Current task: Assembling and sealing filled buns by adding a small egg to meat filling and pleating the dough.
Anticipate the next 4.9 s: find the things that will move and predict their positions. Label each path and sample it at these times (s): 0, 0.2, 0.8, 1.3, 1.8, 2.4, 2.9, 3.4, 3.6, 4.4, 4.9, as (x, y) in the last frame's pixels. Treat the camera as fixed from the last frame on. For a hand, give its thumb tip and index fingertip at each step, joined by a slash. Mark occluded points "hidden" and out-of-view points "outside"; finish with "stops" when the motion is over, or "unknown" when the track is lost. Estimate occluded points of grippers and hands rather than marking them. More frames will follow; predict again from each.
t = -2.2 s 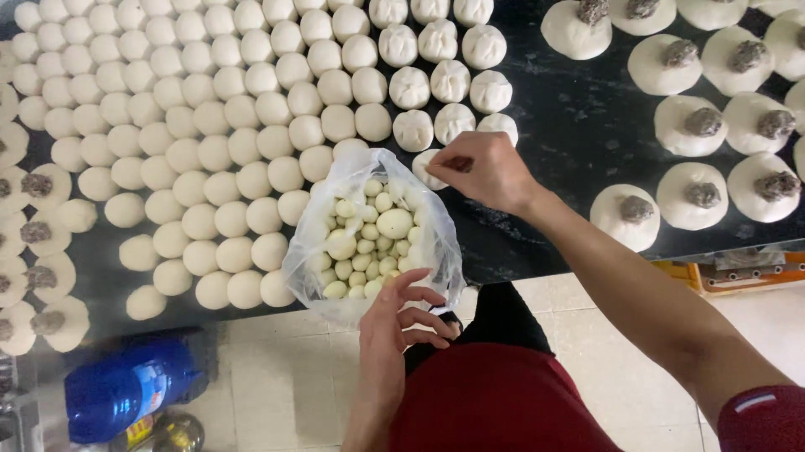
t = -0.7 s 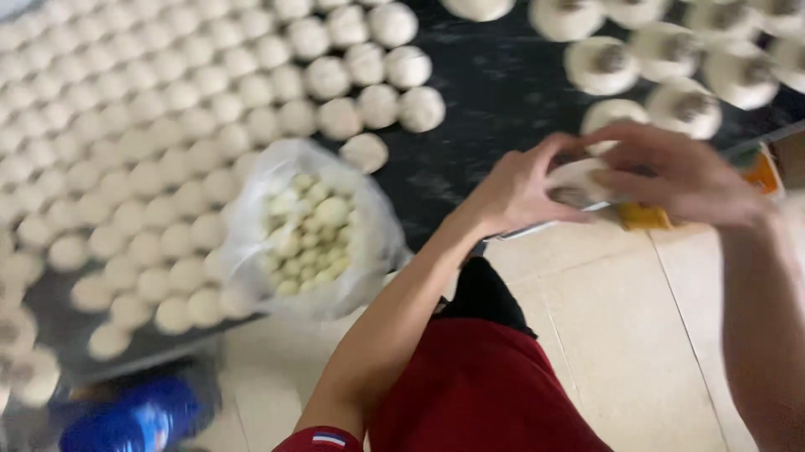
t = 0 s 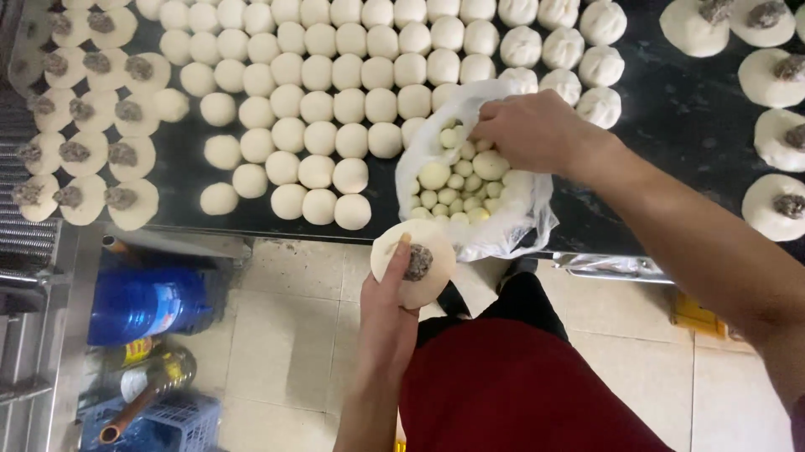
dough wrapper with meat filling: (413, 262) (411, 254) (478, 211) (470, 191) (487, 197) (502, 213) (516, 222) (523, 216) (537, 226) (557, 211) (545, 233)
small peeled egg: hidden hidden (482, 207) (468, 190) (467, 182) (496, 208) (506, 221) hidden hidden hidden hidden
left hand: (402, 247)/(416, 234) (409, 240)/(420, 227) (476, 210)/(481, 187) (466, 190)/(471, 169) (449, 179)/(473, 154) (504, 209)/(497, 185) (511, 222)/(511, 202) (518, 216)/(522, 197) (524, 222)/(534, 190) (484, 195)/(526, 183) (517, 229)/(542, 193)
right hand: (502, 145)/(474, 138) (495, 152)/(480, 132) (499, 224)/(488, 198) (523, 223)/(510, 187) (521, 220)/(510, 199) (554, 224)/(550, 202) (553, 240)/(546, 215) (553, 238)/(545, 219) (556, 234)/(544, 196) (570, 221)/(568, 208) (548, 250)/(543, 235)

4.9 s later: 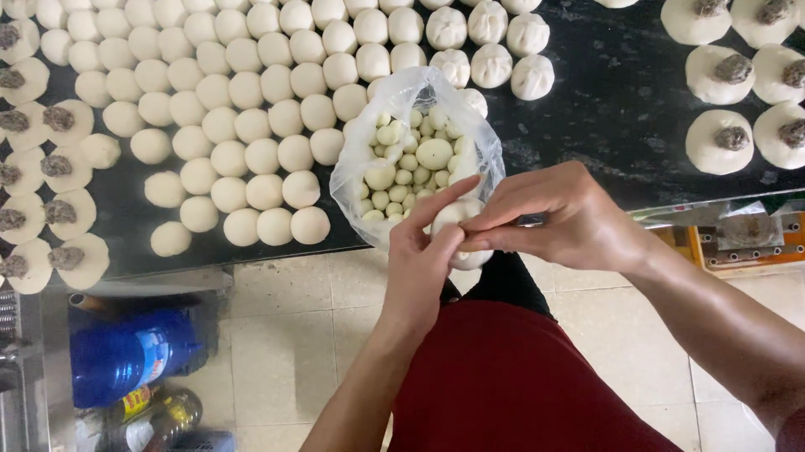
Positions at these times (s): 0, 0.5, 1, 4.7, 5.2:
dough wrapper with meat filling: (462, 234) (463, 218) (490, 231) (511, 140) (511, 140)
dough wrapper with meat filling: (720, 141) (720, 141) (720, 141) (702, 171) (689, 170)
left hand: (456, 227)/(477, 186) (418, 183)/(478, 185) (436, 169)/(504, 167) (718, 146)/(685, 145) (704, 139)/(680, 137)
right hand: (490, 243)/(481, 229) (491, 260)/(479, 177) (532, 224)/(527, 209) unknown

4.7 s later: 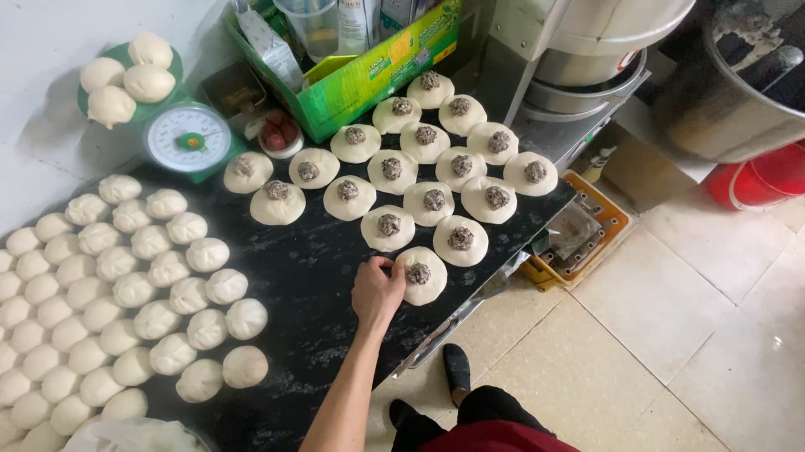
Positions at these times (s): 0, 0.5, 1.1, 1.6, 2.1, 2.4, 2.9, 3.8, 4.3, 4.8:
dough wrapper with meat filling: (419, 275) (411, 279) (417, 300) outside outside outside outside outside outside outside
left hand: (403, 262)/(389, 270) (393, 262)/(382, 267) (434, 309)/(406, 287) outside outside outside outside outside outside/(251, 448) outside/(260, 444)

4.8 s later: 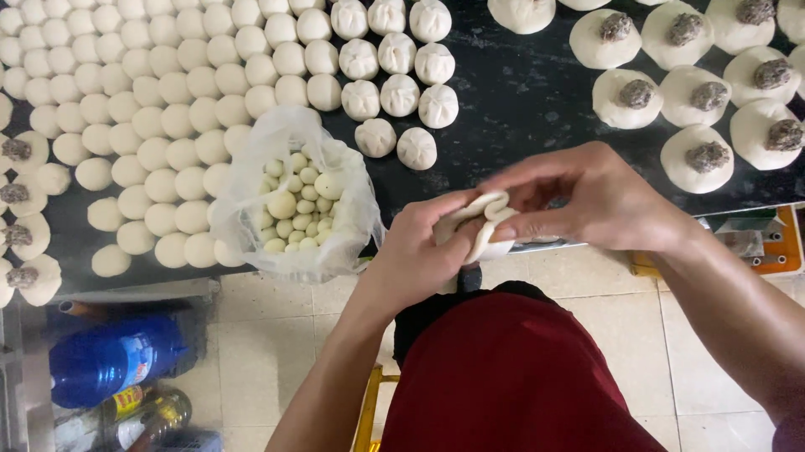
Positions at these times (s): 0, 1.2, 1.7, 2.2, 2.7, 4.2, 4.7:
dough wrapper with meat filling: (475, 226) (477, 231) (433, 232) (450, 240) (468, 147) (450, 146) (450, 146)
dough wrapper with meat filling: (626, 98) (626, 98) (626, 98) (626, 98) (626, 98) (659, 112) (339, 269)
left hand: (480, 226)/(498, 194) (469, 233)/(488, 183) (380, 203)/(440, 202) (405, 212)/(457, 207) (437, 223)/(460, 226) (656, 142)/(667, 63) (305, 273)/(327, 241)
right hand: (511, 229)/(494, 193) (505, 237)/(497, 225) (463, 279)/(442, 208) (459, 249)/(458, 242) (469, 150)/(476, 141) (675, 175)/(675, 160) (337, 193)/(331, 181)

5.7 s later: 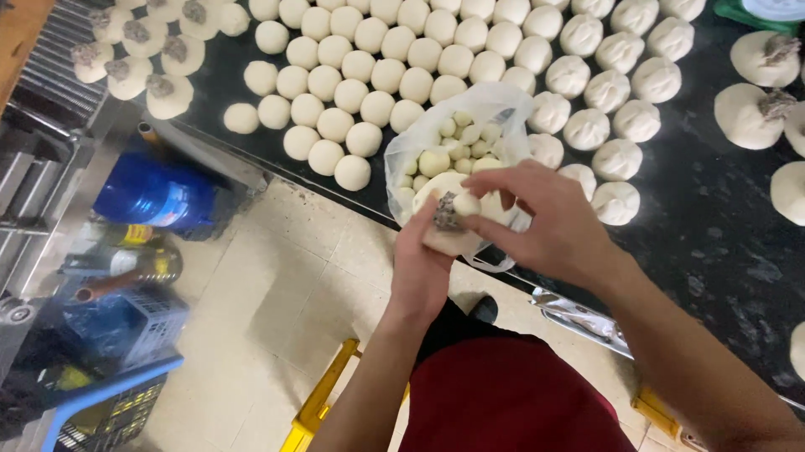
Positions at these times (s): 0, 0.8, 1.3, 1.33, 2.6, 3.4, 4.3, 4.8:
dough wrapper with meat filling: (455, 213) (553, 210) (569, 216) (570, 217) (598, 260) (619, 269) (572, 279) (569, 266)
small peeled egg: (467, 203) (541, 198) (567, 211) (569, 212) hidden hidden hidden hidden
left hand: (427, 203)/(450, 189) (526, 197)/(546, 179) (570, 211)/(570, 193) (574, 213)/(572, 194) (625, 264)/(634, 239) (633, 245)/(668, 239) (585, 212)/(637, 252) (627, 257)/(618, 251)
right hand: (473, 221)/(470, 186) (584, 251)/(586, 223) (617, 252)/(623, 215) (621, 253)/(626, 210) (649, 287)/(650, 241) (681, 291)/(680, 273) (653, 315)/(650, 285) (619, 301)/(627, 274)

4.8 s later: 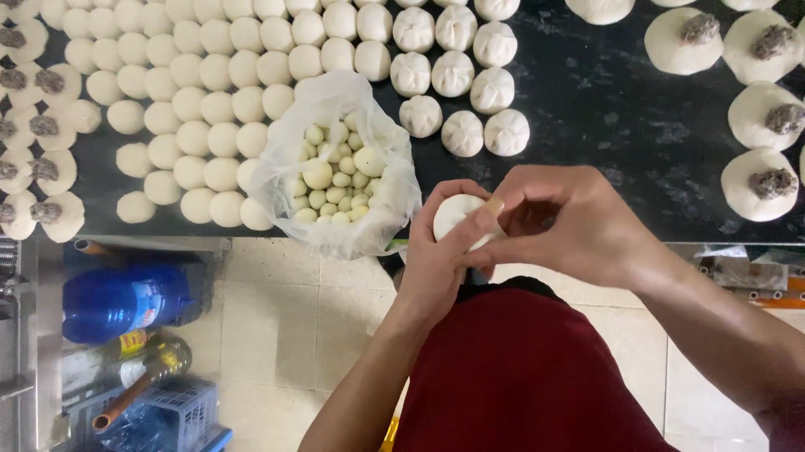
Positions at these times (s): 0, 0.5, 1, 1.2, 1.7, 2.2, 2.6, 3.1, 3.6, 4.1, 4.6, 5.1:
dough wrapper with meat filling: (464, 222) (473, 200) (466, 185) stops
dough wrapper with meat filling: (758, 185) (758, 185) (758, 185) (758, 185) (744, 192) outside (486, 169) (286, 295) (335, 238) (363, 223) (395, 227) (411, 233)
small peeled egg: hidden hidden hidden hidden hidden hidden hidden hidden (333, 234) (369, 214) (405, 220) (420, 228)
left hand: (475, 207)/(482, 197) (440, 240)/(460, 238) (470, 232)/(482, 227) (585, 161)/(587, 157) (760, 161)/(732, 168) outside (441, 168)/(471, 155) (262, 288)/(288, 264) (338, 235)/(348, 215) (352, 218)/(362, 197) (406, 224)/(399, 201) (423, 229)/(425, 208)
right hand: (482, 254)/(480, 223) (483, 216)/(487, 207) (476, 191)/(478, 177) (576, 185)/(570, 160) outside outside (572, 120)/(563, 110) (333, 170)/(311, 160) (351, 249)/(330, 223) (430, 231)/(402, 217) (455, 222)/(445, 199) (464, 232)/(452, 216)

